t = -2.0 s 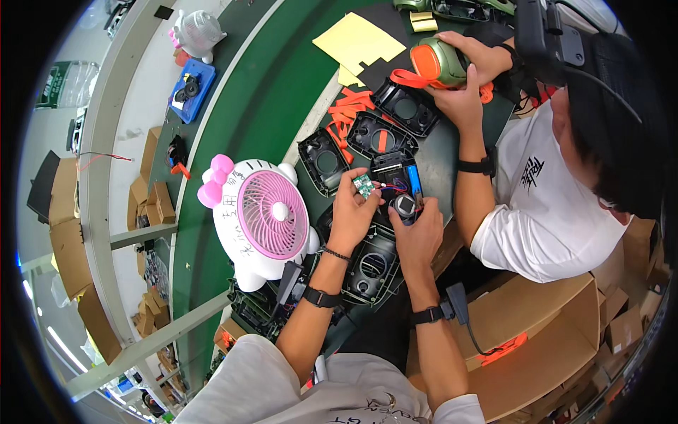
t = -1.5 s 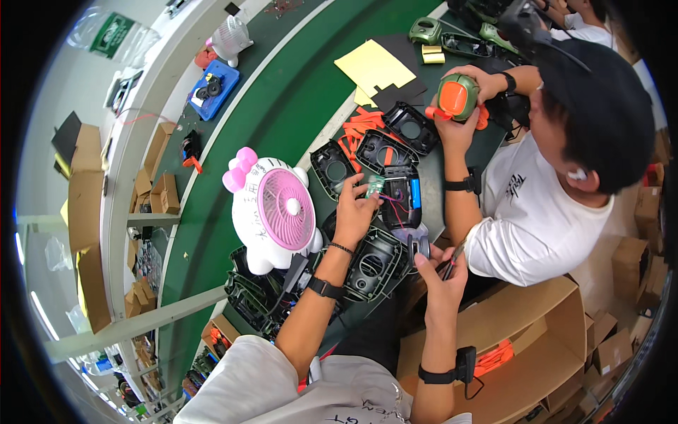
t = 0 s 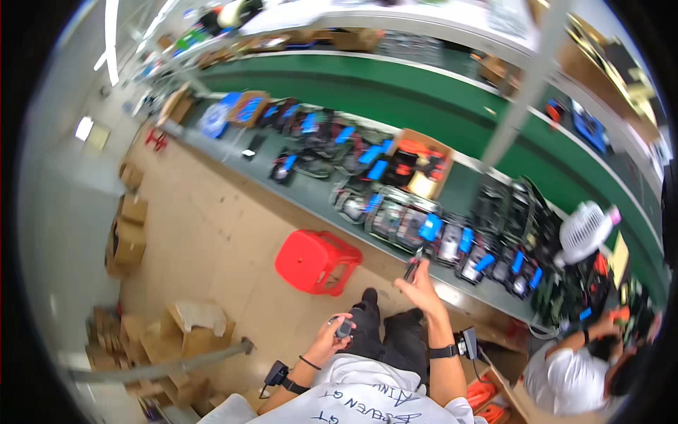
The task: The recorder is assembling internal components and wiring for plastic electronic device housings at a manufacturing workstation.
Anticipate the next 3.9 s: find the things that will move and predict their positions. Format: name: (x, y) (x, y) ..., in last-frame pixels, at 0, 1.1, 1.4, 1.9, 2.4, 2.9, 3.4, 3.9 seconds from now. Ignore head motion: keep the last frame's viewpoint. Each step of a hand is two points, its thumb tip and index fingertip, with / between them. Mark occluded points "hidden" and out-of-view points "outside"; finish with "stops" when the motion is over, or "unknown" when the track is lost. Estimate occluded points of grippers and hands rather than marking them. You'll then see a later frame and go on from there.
small round speaker driver: (343, 329) (178, 234) (162, 220) (140, 185) (140, 161) (133, 160) (135, 142) (130, 141)
left hand: (342, 316)/(351, 316) (186, 262)/(192, 264) (162, 230)/(166, 232) (142, 203)/(144, 203) (135, 175)/(137, 177) (131, 175)/(133, 175) (127, 151)/(128, 153) (129, 142)/(131, 139)
right hand: (397, 282)/(412, 266) (177, 265)/(177, 255) (160, 225)/(161, 223) (139, 189)/(141, 187) (137, 163)/(141, 162) (131, 161)/(133, 159) (133, 144)/(136, 141) (129, 141)/(131, 139)

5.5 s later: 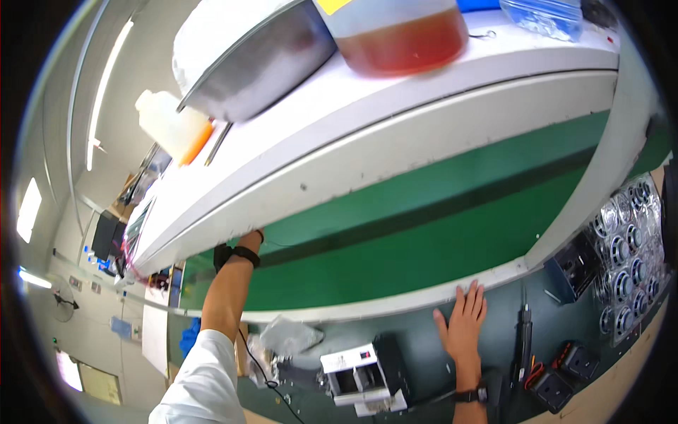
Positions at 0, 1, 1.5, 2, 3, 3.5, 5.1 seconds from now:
left hand: (259, 196)/(251, 194) (301, 188)/(300, 190) (295, 188)/(296, 189) (309, 211)/(315, 208) unknown

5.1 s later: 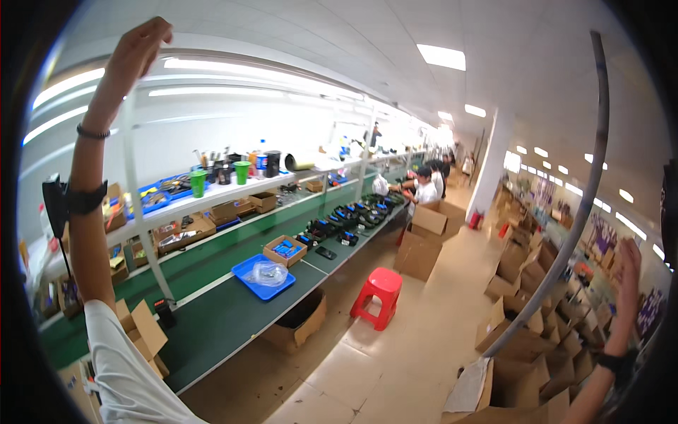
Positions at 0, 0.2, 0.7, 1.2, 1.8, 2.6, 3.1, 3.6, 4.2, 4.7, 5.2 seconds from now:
left hand: (162, 26)/(163, 42) (345, 111)/(338, 112) (374, 174)/(372, 170) (378, 165)/(375, 162) (347, 198)/(343, 196) (338, 253)/(337, 249) (334, 250)/(333, 247) (328, 252)/(328, 251) (330, 249)/(328, 250) (339, 240)/(339, 240) (355, 240)/(354, 239)
right hand: (624, 247)/(625, 242) (526, 214)/(529, 216) (430, 190)/(435, 189) (415, 172)/(417, 170) (371, 196)/(371, 194) (367, 240)/(358, 236) (362, 236)/(356, 233) (359, 237)/(354, 233) (360, 237)/(355, 232) (365, 237)/(359, 233) (365, 241)/(361, 236)

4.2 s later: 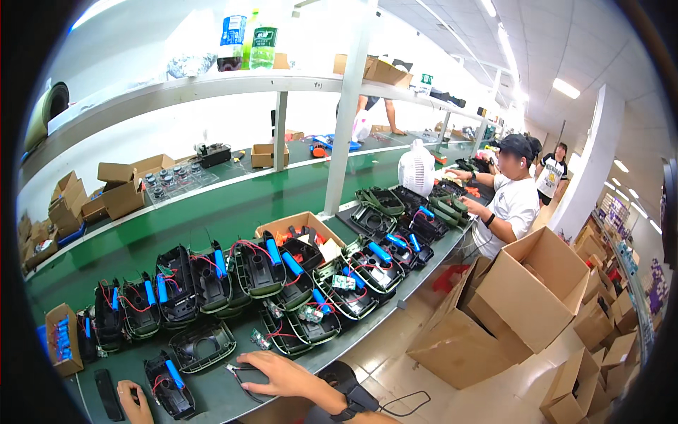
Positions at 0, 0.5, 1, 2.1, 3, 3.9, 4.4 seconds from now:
black-handled wire cutters: (242, 376) (255, 382) (262, 395) (233, 354) (229, 374) (226, 373) (218, 374)
left hand: (139, 390)/(137, 389) (140, 392)/(139, 391) (209, 402)/(207, 399) (237, 373)/(238, 365) (236, 375)/(243, 378) (242, 379)/(242, 375) (248, 382)/(244, 378)
right hand: (248, 386)/(242, 358) (273, 386)/(254, 368) (266, 404)/(257, 383) (235, 365)/(234, 346) (227, 393)/(221, 346) (231, 390)/(218, 354) (230, 391)/(218, 363)

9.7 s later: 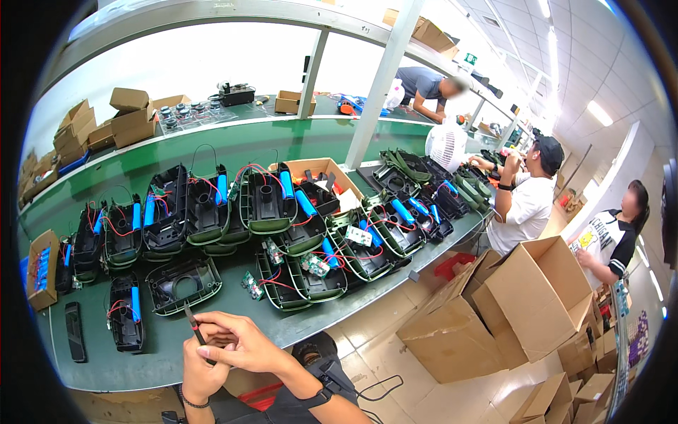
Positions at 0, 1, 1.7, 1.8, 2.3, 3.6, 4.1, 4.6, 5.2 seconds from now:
left hand: (232, 347)/(226, 333) (231, 351)/(225, 333) (232, 351)/(225, 333) (232, 351)/(226, 333) (231, 350)/(225, 334) (230, 347)/(223, 328) (215, 336)/(219, 332) (217, 332)/(223, 323) (221, 336)/(224, 331)
right hand: (204, 353)/(195, 315) (206, 353)/(198, 318) (204, 344)/(200, 306) (205, 346)/(200, 307) (205, 345)/(201, 306) (204, 346)/(201, 306) (202, 347)/(198, 306) (236, 318)/(204, 304) (224, 312)/(205, 304)

